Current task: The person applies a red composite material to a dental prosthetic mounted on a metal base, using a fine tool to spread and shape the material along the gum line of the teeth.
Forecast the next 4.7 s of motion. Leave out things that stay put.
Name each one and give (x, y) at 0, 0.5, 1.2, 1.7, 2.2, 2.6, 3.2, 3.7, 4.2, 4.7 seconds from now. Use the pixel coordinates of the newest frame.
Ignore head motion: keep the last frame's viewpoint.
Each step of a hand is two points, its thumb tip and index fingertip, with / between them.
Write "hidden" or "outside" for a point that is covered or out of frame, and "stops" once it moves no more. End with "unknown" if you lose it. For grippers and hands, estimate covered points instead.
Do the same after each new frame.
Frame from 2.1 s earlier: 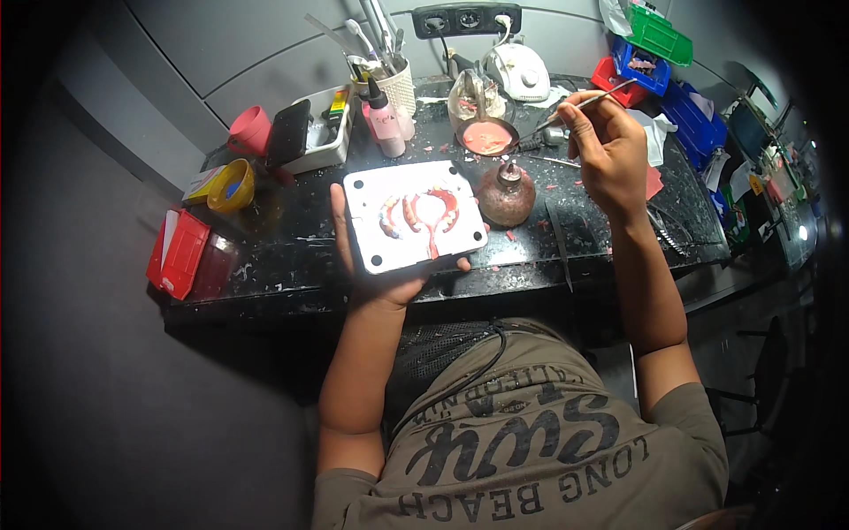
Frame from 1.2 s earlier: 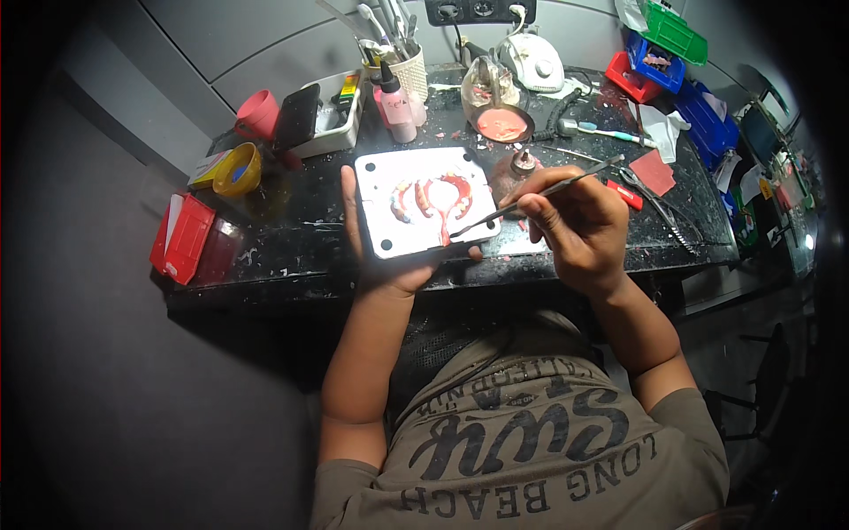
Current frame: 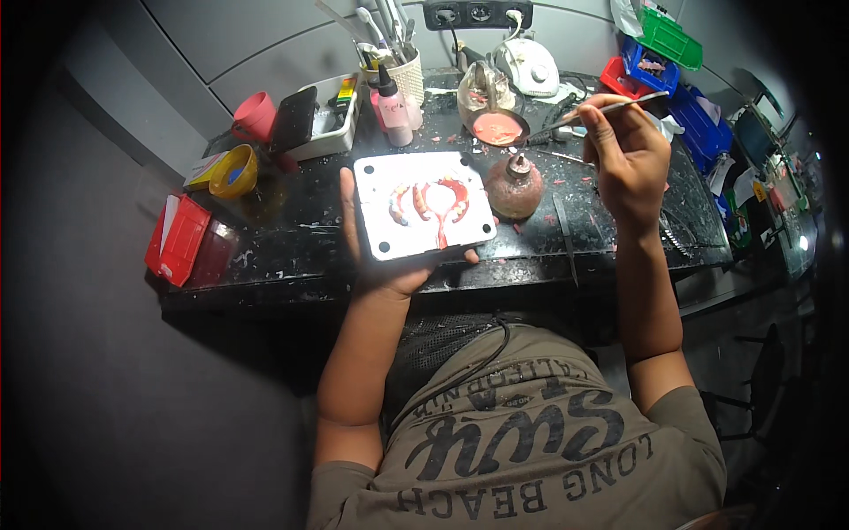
square metal denture flask: (424, 204) (424, 205) (423, 206) (423, 206) (424, 205) (420, 198) (373, 197) (402, 214) stops
thin metal wax spatula: (605, 110) (614, 116) (539, 192) (527, 201) (529, 196) (587, 143) (595, 152) (564, 203) (491, 257) (485, 264)
left hand: (335, 169)/(445, 155) (335, 169)/(447, 156) (337, 170)/(434, 152) (340, 169)/(434, 151) (342, 169)/(434, 152) (332, 171)/(450, 151) (302, 209)/(373, 137) (310, 222)/(391, 139) (306, 223)/(393, 145) (307, 221)/(397, 148)
right hand: (581, 108)/(575, 106) (598, 109)/(591, 110) (519, 195)/(528, 191) (495, 215)/(512, 212) (501, 209)/(510, 197) (592, 131)/(587, 131) (594, 144)/(585, 142) (557, 203)/(555, 184) (476, 266)/(487, 241) (467, 269)/(477, 246)

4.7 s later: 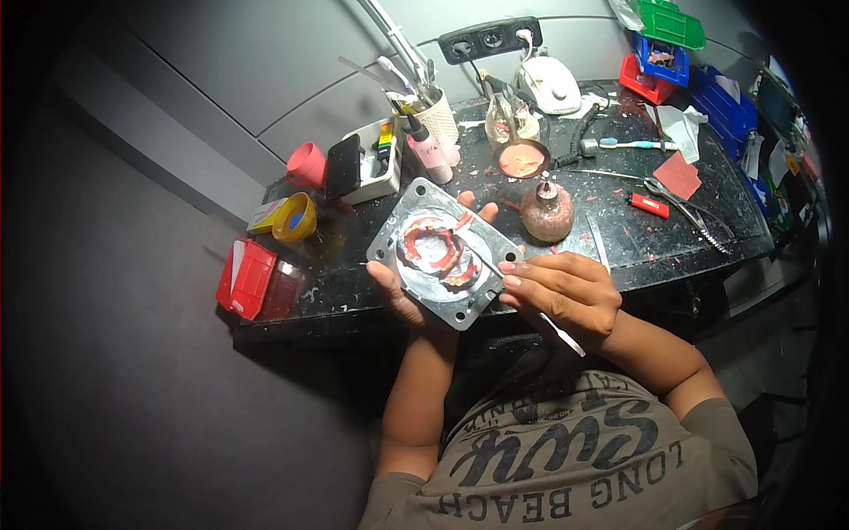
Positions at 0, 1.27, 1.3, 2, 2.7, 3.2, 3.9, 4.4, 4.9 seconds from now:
square metal denture flask: (444, 253) (448, 251) (448, 251) (460, 255) stops
thin metal wax spatula: (517, 289) (604, 202) (611, 195) (568, 215) (562, 228) (565, 227) (611, 173) (613, 173) (560, 218)
left hand: (361, 263)/(435, 188) (360, 260)/(437, 187) (359, 257)/(438, 187) (369, 235)/(464, 192) (370, 235)/(466, 194) (371, 235)/(464, 195) (377, 228)/(472, 195) stops
right hand: (504, 295)/(507, 274) (596, 201)/(596, 195) (603, 192)/(601, 188) (576, 208)/(564, 199) (558, 226)/(546, 220) (562, 226)/(550, 220) (613, 162)/(603, 159) (613, 164)/(602, 162) (558, 216)/(548, 209)

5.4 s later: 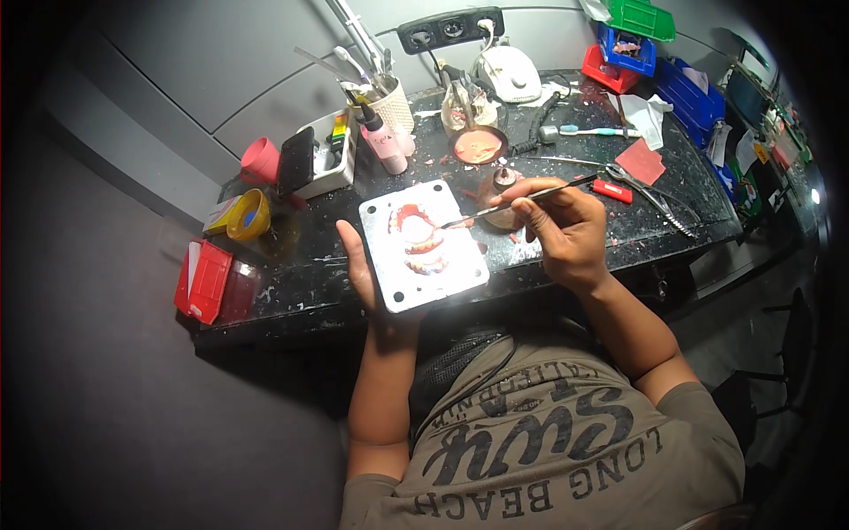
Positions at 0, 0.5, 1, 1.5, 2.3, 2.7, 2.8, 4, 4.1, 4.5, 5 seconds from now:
thin metal wax spatula: (520, 201) (528, 200) (572, 151) (571, 108) (546, 184) (539, 203) (539, 205) (563, 118) (563, 123) (541, 196) (543, 203)
right hand: (519, 198)/(507, 190) (526, 198)/(514, 193) (576, 143)/(564, 139) (554, 108)/(548, 110) (545, 173)/(535, 172) (538, 215)/(528, 216) (538, 214)/(526, 213) (549, 115)/(544, 112) (556, 117)/(549, 114) (529, 203)/(527, 202) (533, 212)/(528, 209)

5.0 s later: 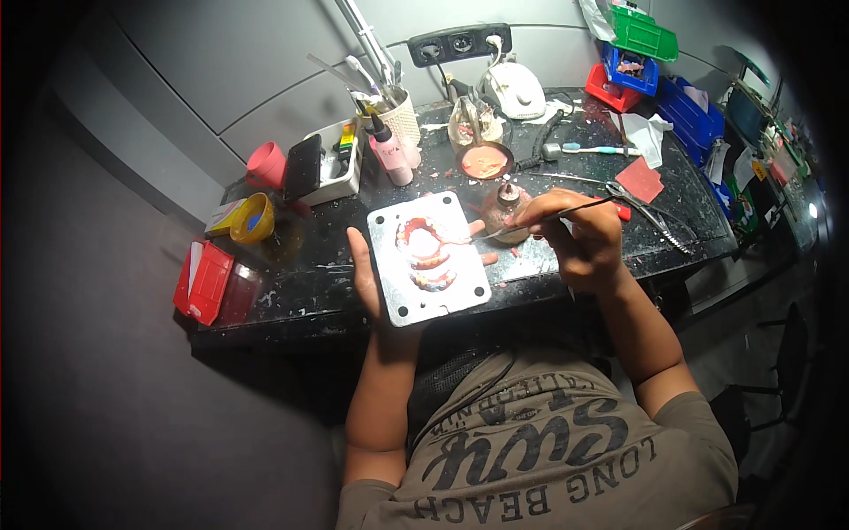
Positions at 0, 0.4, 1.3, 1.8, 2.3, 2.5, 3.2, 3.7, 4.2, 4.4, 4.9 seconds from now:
thin metal wax spatula: (544, 219) (568, 176) (544, 212) (539, 210) (577, 179) (617, 177) (573, 187) stops
left hand: (344, 224)/(441, 193) (347, 223)/(436, 190) (357, 221)/(442, 194) (357, 220)/(437, 193) (353, 221)/(433, 196) (347, 227)/(427, 195) (367, 217)/(393, 222) (381, 204)/(387, 260) (402, 189)/(375, 231) (414, 191)/(389, 195) (473, 265)/(410, 195)
right hand: (535, 228)/(530, 225) (567, 170)/(557, 165) (552, 201)/(540, 198) (545, 199)/(535, 197) (575, 168)/(562, 171) (616, 151)/(620, 176) (637, 191)/(654, 173) (645, 191)/(659, 170) (644, 185)/(659, 162) (577, 210)/(590, 163) (529, 222)/(533, 169)

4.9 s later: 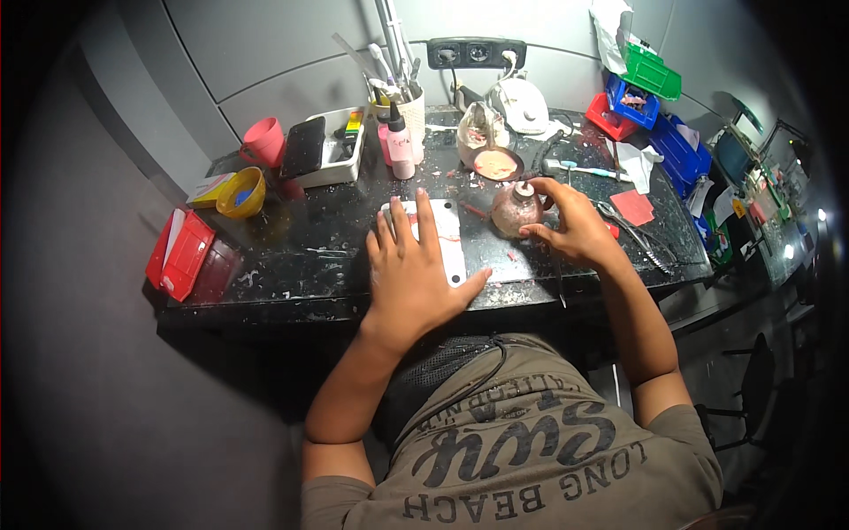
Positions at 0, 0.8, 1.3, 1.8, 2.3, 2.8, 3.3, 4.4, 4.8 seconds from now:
square metal denture flask: (428, 244) (413, 268) (413, 269) (406, 264) stops
small pink wax strip: (476, 212) (474, 228) (472, 238) (463, 271) (450, 312) (455, 345) (455, 347) (419, 280) (427, 278)
left hand: (467, 265)/(415, 188) (429, 309)/(383, 221) (440, 315)/(394, 232) (443, 320)/(442, 308) (438, 317)/(438, 306) (431, 343)/(440, 336) (429, 352)/(438, 341) (452, 328)/(410, 271) (445, 316)/(418, 276)
right hand: (522, 231)/(532, 181) (485, 224)/(480, 214) (484, 236)/(484, 228) (468, 316)/(461, 310) (477, 318)/(464, 306) (484, 345)/(468, 325) (479, 349)/(467, 336) (438, 281)/(434, 274) (448, 277)/(447, 268)

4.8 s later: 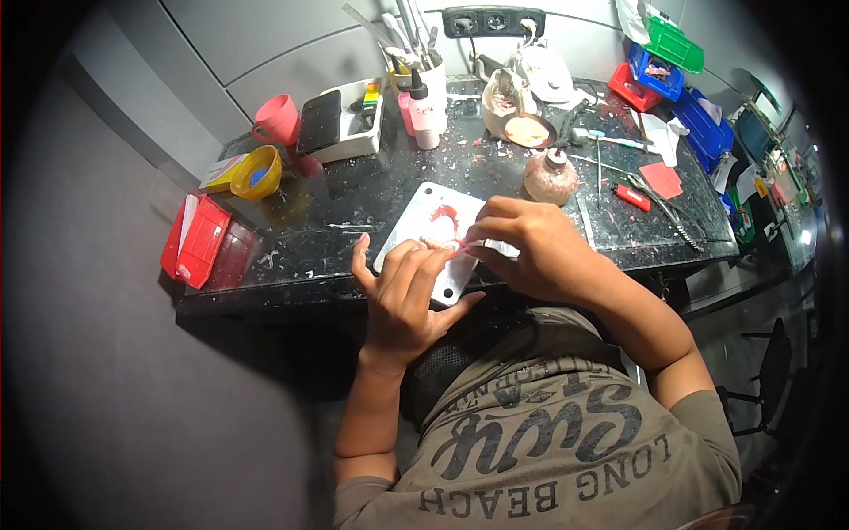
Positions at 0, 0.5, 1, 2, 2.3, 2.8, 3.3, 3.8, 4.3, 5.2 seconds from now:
left hand: (478, 291)/(449, 249) (476, 290)/(453, 256) (471, 286)/(457, 252) (481, 292)/(424, 223) (479, 285)/(440, 244) (482, 288)/(443, 254) (473, 287)/(452, 261) (472, 283)/(452, 253) (470, 289)/(446, 257) (465, 277)/(443, 240)
right hand: (480, 250)/(479, 240) (485, 262)/(476, 251) (483, 281)/(480, 262) unknown

